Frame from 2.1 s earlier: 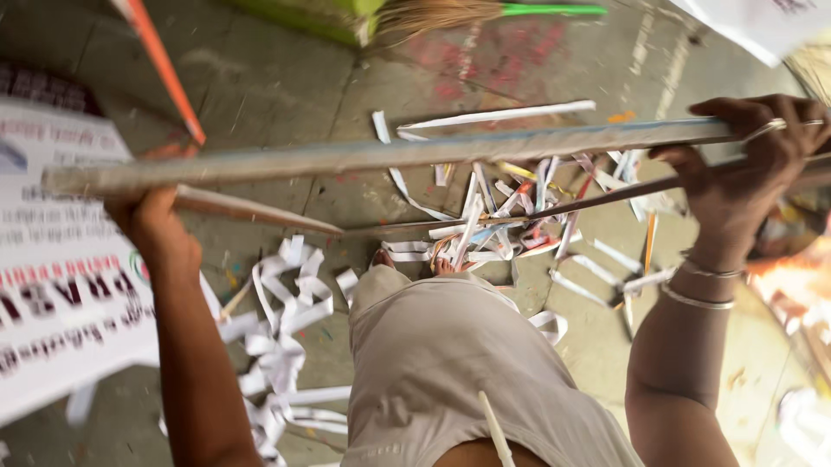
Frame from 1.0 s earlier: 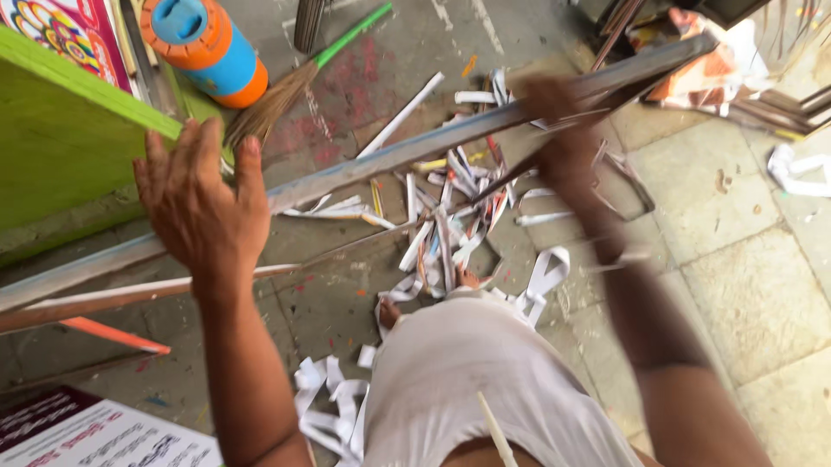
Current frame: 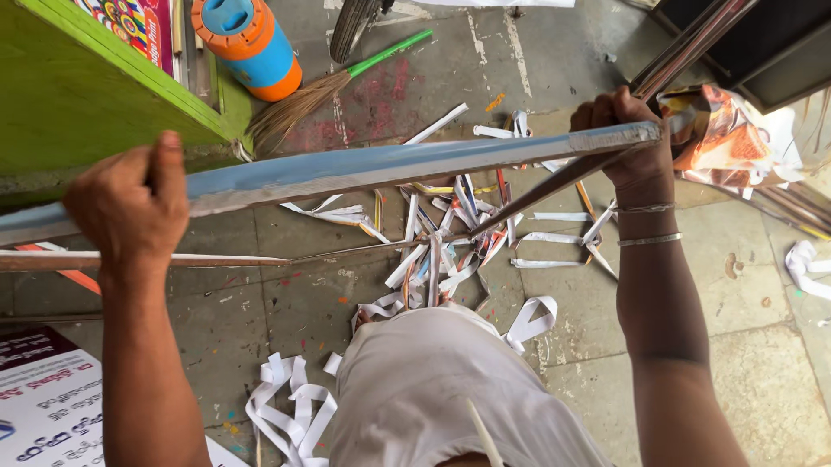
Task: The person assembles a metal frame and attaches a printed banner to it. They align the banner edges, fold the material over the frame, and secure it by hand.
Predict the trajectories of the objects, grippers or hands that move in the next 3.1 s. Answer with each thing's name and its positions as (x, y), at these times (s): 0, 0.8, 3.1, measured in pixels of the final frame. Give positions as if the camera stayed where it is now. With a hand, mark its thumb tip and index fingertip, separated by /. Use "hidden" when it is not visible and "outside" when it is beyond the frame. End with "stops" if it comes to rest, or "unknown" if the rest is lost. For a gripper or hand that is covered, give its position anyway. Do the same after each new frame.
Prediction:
rectangular metal frame: (351, 171) (234, 136) (212, 54)
left hand: (165, 151)/(158, 186) (188, 56)/(168, 77) outside/(361, 3)
right hand: (634, 82)/(615, 135) (503, 55)/(500, 102) (445, 3)/(434, 47)

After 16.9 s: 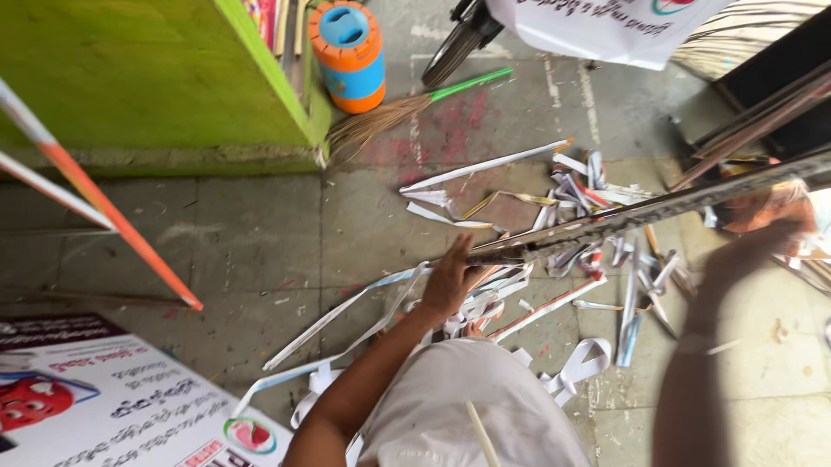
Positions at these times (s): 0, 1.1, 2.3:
rectangular metal frame: (649, 211) (471, 213) (409, 302)
left hand: (489, 267)/(473, 225) (343, 220)/(330, 204) (258, 308)/(258, 302)
right hand: (650, 223)/(709, 206) (756, 181)/(746, 172) (505, 271)/(543, 281)

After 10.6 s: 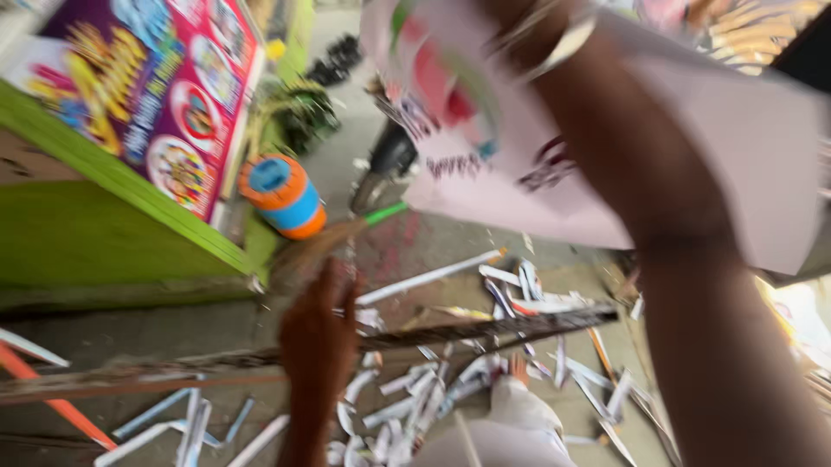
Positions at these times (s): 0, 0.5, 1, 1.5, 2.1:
rectangular metal frame: (266, 361) (231, 426) (269, 421) (298, 422) (298, 422)
white printed banner with stomach logo: hidden hidden (283, 305) (369, 368) (355, 279)
left hand: (357, 288)/(332, 269) (400, 375)/(306, 322) (392, 387)/(365, 321) (372, 348)/(337, 300) (366, 287)/(328, 242)

